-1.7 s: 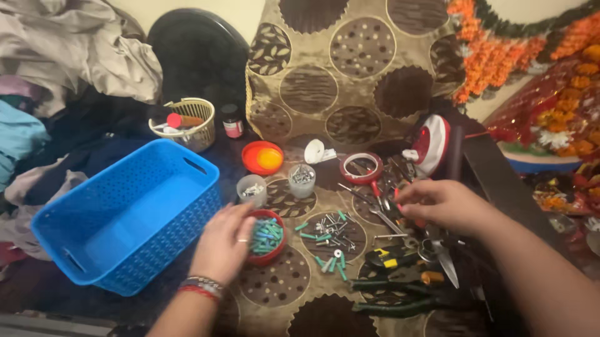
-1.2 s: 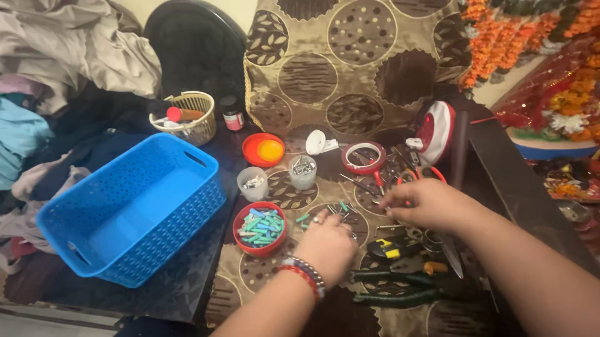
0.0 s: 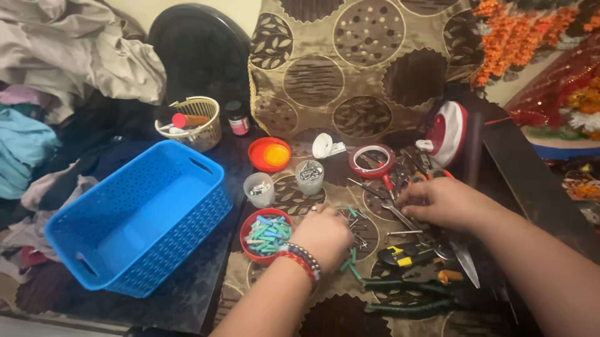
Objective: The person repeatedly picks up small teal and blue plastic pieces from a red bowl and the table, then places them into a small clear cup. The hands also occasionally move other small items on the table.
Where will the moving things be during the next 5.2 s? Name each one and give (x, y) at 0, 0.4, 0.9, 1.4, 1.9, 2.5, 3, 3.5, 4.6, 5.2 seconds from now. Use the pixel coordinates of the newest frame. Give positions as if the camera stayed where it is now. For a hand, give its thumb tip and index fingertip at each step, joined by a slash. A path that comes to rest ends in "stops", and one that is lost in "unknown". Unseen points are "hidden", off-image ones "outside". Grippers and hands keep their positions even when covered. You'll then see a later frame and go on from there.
left hand: (339, 250)/(338, 246) (286, 186)/(280, 189) (344, 229)/(345, 227) (355, 233)/(349, 226) (276, 184)/(279, 184) (345, 209)/(348, 205) (268, 214)/(267, 217) (335, 247)/(336, 241) (336, 238)/(334, 220) (335, 226)/(335, 223)

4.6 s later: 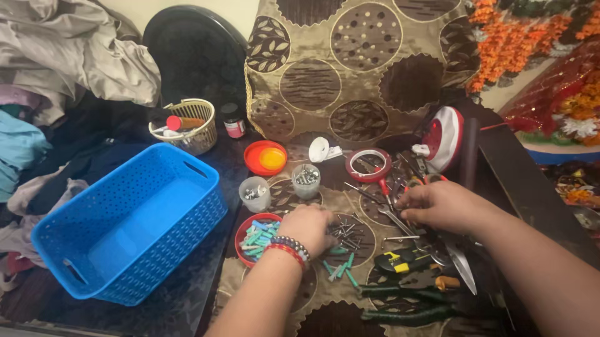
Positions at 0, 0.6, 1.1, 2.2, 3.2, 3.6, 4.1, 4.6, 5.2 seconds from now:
left hand: (333, 243)/(331, 224) (332, 231)/(331, 228) (334, 235)/(333, 228) (257, 186)/(252, 188) (328, 244)/(321, 226) (328, 235)/(322, 224) (325, 200)/(326, 200) (335, 235)/(331, 229) (289, 184)/(299, 186)

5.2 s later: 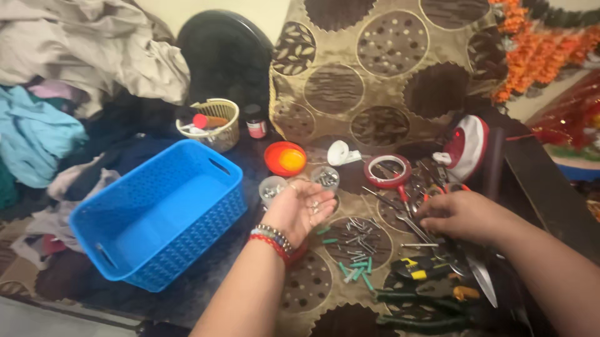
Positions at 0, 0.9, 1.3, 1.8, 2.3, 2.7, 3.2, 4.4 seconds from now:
left hand: (310, 185)/(319, 188) (256, 176)/(271, 170) (274, 228)/(275, 218) (264, 220)/(267, 222) (267, 221)/(268, 220) (266, 221)/(266, 220) (272, 202)/(271, 203) (262, 253)/(267, 245)
right hand: (422, 226)/(421, 216) (426, 236)/(424, 228) (403, 240)/(400, 227) (335, 285)/(333, 273) (362, 282)/(360, 268) (361, 261)/(361, 247) (375, 262)/(374, 250) (309, 227)/(307, 219)

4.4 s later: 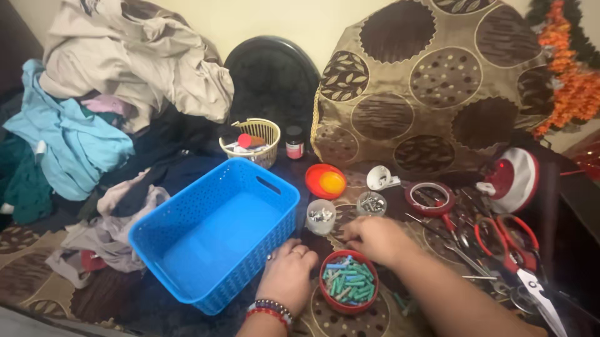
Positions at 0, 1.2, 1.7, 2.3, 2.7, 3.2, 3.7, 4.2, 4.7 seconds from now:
teal wall plug: (376, 260) (376, 260) (376, 260) (377, 240) hidden hidden hidden hidden hidden
left hand: (307, 273)/(311, 265) (307, 267)/(317, 250) (301, 269)/(317, 231) (306, 269)/(319, 244) stops
right hand: (351, 248)/(348, 239) (362, 265)/(368, 257) (381, 264)/(374, 239) (374, 254)/(375, 245) (382, 273)/(380, 260) (402, 244)/(396, 230) (399, 263)/(405, 257) (392, 203)/(391, 195) (429, 263)/(427, 247)

